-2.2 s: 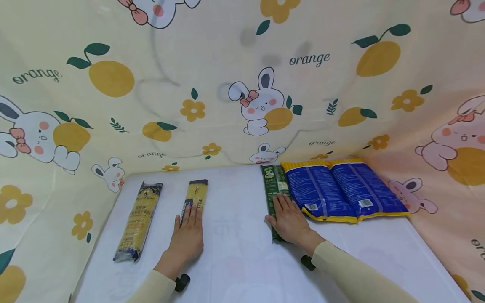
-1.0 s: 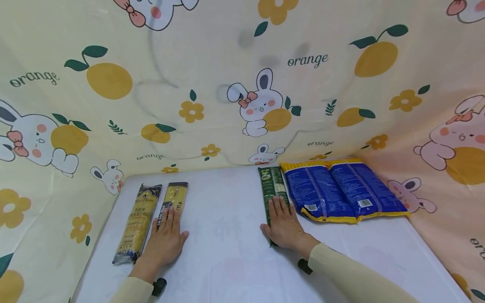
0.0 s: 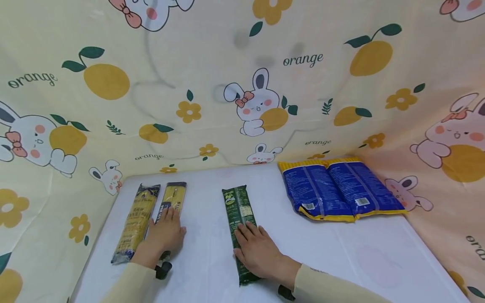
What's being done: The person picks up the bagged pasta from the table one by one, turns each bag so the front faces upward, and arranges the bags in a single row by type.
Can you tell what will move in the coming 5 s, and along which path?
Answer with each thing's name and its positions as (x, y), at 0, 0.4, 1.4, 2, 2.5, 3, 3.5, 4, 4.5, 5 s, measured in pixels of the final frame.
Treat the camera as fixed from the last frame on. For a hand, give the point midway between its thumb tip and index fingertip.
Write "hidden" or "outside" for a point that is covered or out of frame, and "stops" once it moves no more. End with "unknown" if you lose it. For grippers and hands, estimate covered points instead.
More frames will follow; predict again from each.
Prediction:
green and red Olivoila spaghetti pack: (242, 232) (242, 232) (245, 234) (245, 232) (243, 212) (243, 201) (242, 202) (242, 204) (243, 202) (249, 198)
left hand: (186, 219) (198, 212) (247, 188) (245, 184) (241, 163) (243, 156) stops
right hand: (239, 241) (253, 244) (262, 250) (263, 250) (265, 236) (264, 227) (262, 229) (260, 231) (260, 229) (259, 226)

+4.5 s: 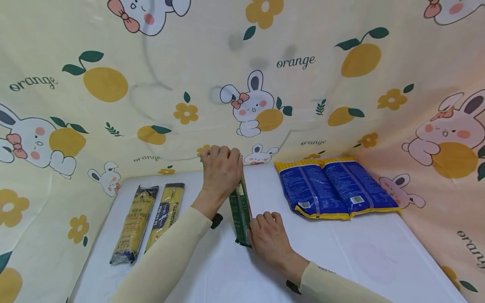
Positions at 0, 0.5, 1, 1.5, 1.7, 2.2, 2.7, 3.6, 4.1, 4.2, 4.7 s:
green and red Olivoila spaghetti pack: (240, 201) (246, 197) (246, 199) (239, 201) (239, 201) (239, 201) (232, 210) (225, 223) stops
left hand: (242, 155) (240, 156) (244, 158) (229, 160) (228, 160) (229, 160) (225, 161) (217, 176) (217, 178) (217, 178) (219, 183)
right hand: (257, 227) (256, 225) (251, 229) (258, 223) (258, 223) (255, 218) (246, 226) (238, 231) stops

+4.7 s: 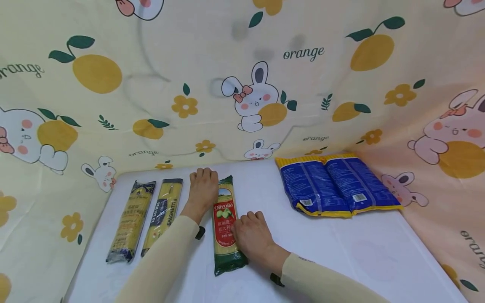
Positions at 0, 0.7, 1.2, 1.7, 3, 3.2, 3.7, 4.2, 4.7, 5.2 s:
green and red Olivoila spaghetti pack: (225, 223) (226, 221) (224, 220) (209, 217) (198, 216) stops
blue orecchiette bag with yellow edges: (311, 187) (311, 187) (311, 187) (311, 187) (298, 195) (289, 198) (259, 213) (249, 220) stops
left hand: (219, 180) (245, 224) (241, 225) (224, 223) unknown
right hand: (241, 228) (294, 190) (308, 183) (306, 184) (290, 194) (282, 199) (253, 220) (253, 225) stops

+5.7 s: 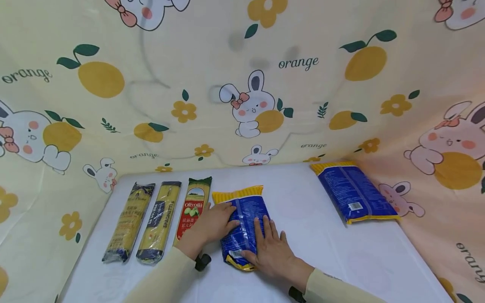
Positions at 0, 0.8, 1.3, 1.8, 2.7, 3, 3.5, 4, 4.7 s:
blue orecchiette bag with yellow edges: (246, 225) (244, 226) (244, 227) (243, 224) (245, 212) (245, 213) (252, 200) (254, 199) (251, 204)
left hand: (243, 214) (262, 186) (262, 190) (260, 185) (246, 173) (247, 172) (240, 162) (240, 163) (244, 168)

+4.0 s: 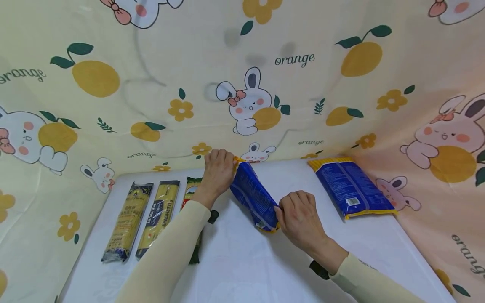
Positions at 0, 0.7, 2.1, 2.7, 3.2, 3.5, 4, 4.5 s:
blue orecchiette bag with yellow edges: (252, 196) (250, 201) (241, 207) (232, 212) (230, 213) (229, 214) (229, 212) (236, 209)
left hand: (238, 161) (242, 165) (231, 175) (217, 181) (212, 185) (212, 186) (214, 183) (218, 178)
right hand: (284, 208) (267, 224) (237, 235) (261, 223) (263, 228) (259, 226) (261, 219) (266, 217)

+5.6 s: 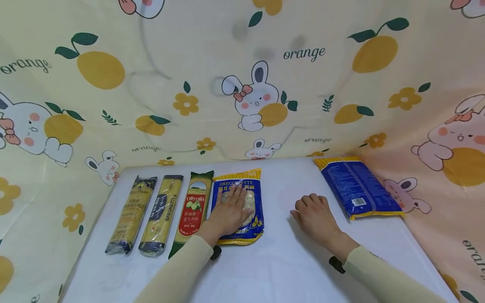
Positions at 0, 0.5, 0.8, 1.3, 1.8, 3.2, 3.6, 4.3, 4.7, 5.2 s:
blue pasta bag with yellow edges: (357, 187) (357, 187) (357, 187) (357, 187) (337, 193) hidden (296, 209) stops
right hand: (300, 211) (329, 194) (348, 183) (348, 184) (324, 193) unknown

